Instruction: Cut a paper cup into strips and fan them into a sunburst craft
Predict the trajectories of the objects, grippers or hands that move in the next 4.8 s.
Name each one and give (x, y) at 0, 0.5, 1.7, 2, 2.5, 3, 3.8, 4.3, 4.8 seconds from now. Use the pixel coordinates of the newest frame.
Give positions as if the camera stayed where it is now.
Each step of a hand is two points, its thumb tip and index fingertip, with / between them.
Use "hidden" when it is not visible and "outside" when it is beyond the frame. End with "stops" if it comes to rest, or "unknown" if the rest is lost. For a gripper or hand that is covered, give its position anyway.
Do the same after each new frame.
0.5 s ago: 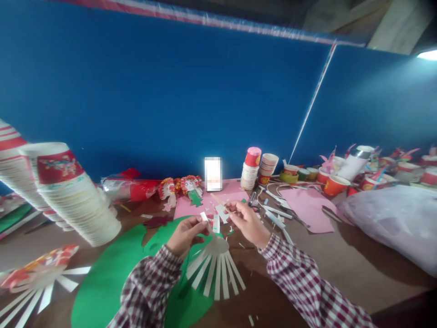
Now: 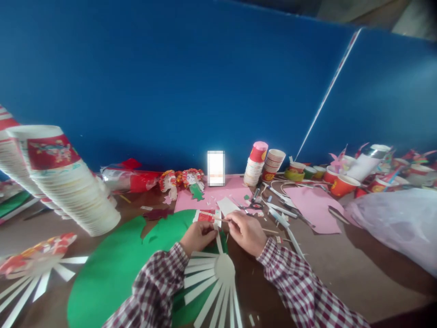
thin wooden stick: (238, 223) (241, 223) (241, 228) (241, 230) (241, 230) (240, 231) (241, 231) (243, 228) (241, 232)
left hand: (220, 232)/(219, 235) (221, 237)/(219, 242) (221, 236)/(222, 237) (222, 231)/(221, 232) (220, 234)/(220, 235) (222, 232)/(220, 231) (223, 230)/(219, 228) (220, 229)/(226, 229) (223, 235)/(220, 232)
right hand: (231, 223)/(225, 220) (230, 221)/(221, 217) (225, 228)/(219, 228) (225, 228)/(219, 226) (225, 229)/(217, 227) (226, 227)/(218, 225) (226, 226)/(219, 225) (230, 222)/(224, 221) (227, 226)/(220, 226)

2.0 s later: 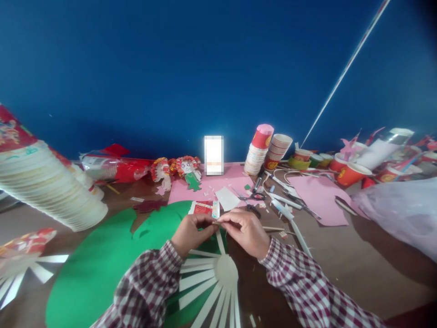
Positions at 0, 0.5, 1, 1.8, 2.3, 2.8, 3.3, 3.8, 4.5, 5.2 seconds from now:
paper cup cut into a sunburst: (225, 271) (223, 274) (222, 274) (224, 270) (227, 264) (215, 273) (212, 273) (214, 273) stops
black-handled scissors: (251, 209) (251, 209) (251, 209) (251, 209) (251, 209) (251, 209) (251, 209) (251, 209) (248, 199) (250, 195)
right hand: (224, 223)/(217, 221) (224, 224)/(215, 222) (225, 222)/(216, 220) (225, 221)/(217, 220) (229, 216)/(223, 215) (226, 221)/(219, 221) (226, 222)/(218, 216) (225, 222)/(217, 219) (252, 204)/(252, 206) (254, 200)/(252, 198)

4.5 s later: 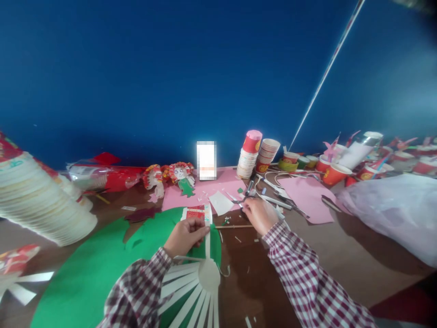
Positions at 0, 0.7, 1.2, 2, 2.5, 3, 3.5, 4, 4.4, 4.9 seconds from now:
black-handled scissors: (240, 202) (241, 198) (230, 205) (226, 220) (224, 228) stops
right hand: (244, 207)/(244, 208) (246, 202)/(245, 201) (234, 206)/(231, 205) (233, 228)/(221, 219) (229, 244)/(222, 229) (230, 242)/(222, 231) (230, 244)/(223, 233) (231, 242)/(223, 233) (232, 242)/(224, 232) (233, 234)/(224, 229)

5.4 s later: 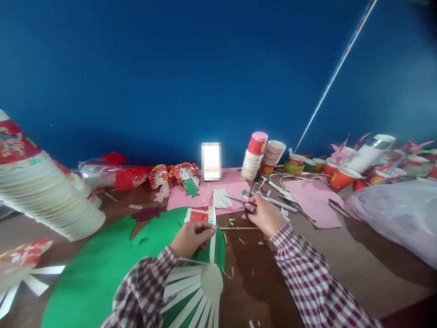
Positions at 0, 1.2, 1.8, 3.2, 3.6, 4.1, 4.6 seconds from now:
thin wooden stick: (234, 228) (233, 231) (243, 230) stops
right hand: (245, 214)/(249, 202) (231, 233)/(233, 231) (222, 228)/(214, 224) (221, 229)/(215, 227) (222, 228)/(216, 226) (221, 229)/(218, 230) (221, 228)/(217, 230)

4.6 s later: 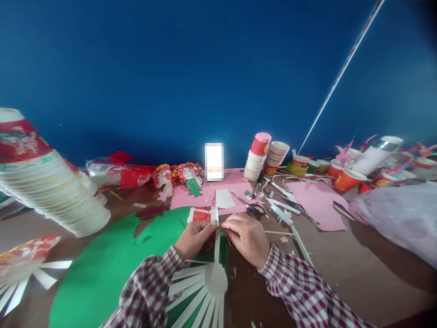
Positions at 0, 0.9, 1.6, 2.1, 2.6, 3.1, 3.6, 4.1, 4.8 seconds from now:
left hand: (218, 221)/(214, 238) (222, 228)/(216, 238) (223, 231)/(220, 237) (221, 234)/(218, 239) (219, 226)/(215, 239) (222, 233)/(218, 238) (220, 235)/(217, 239) (222, 229)/(216, 237) (221, 231)/(218, 239)

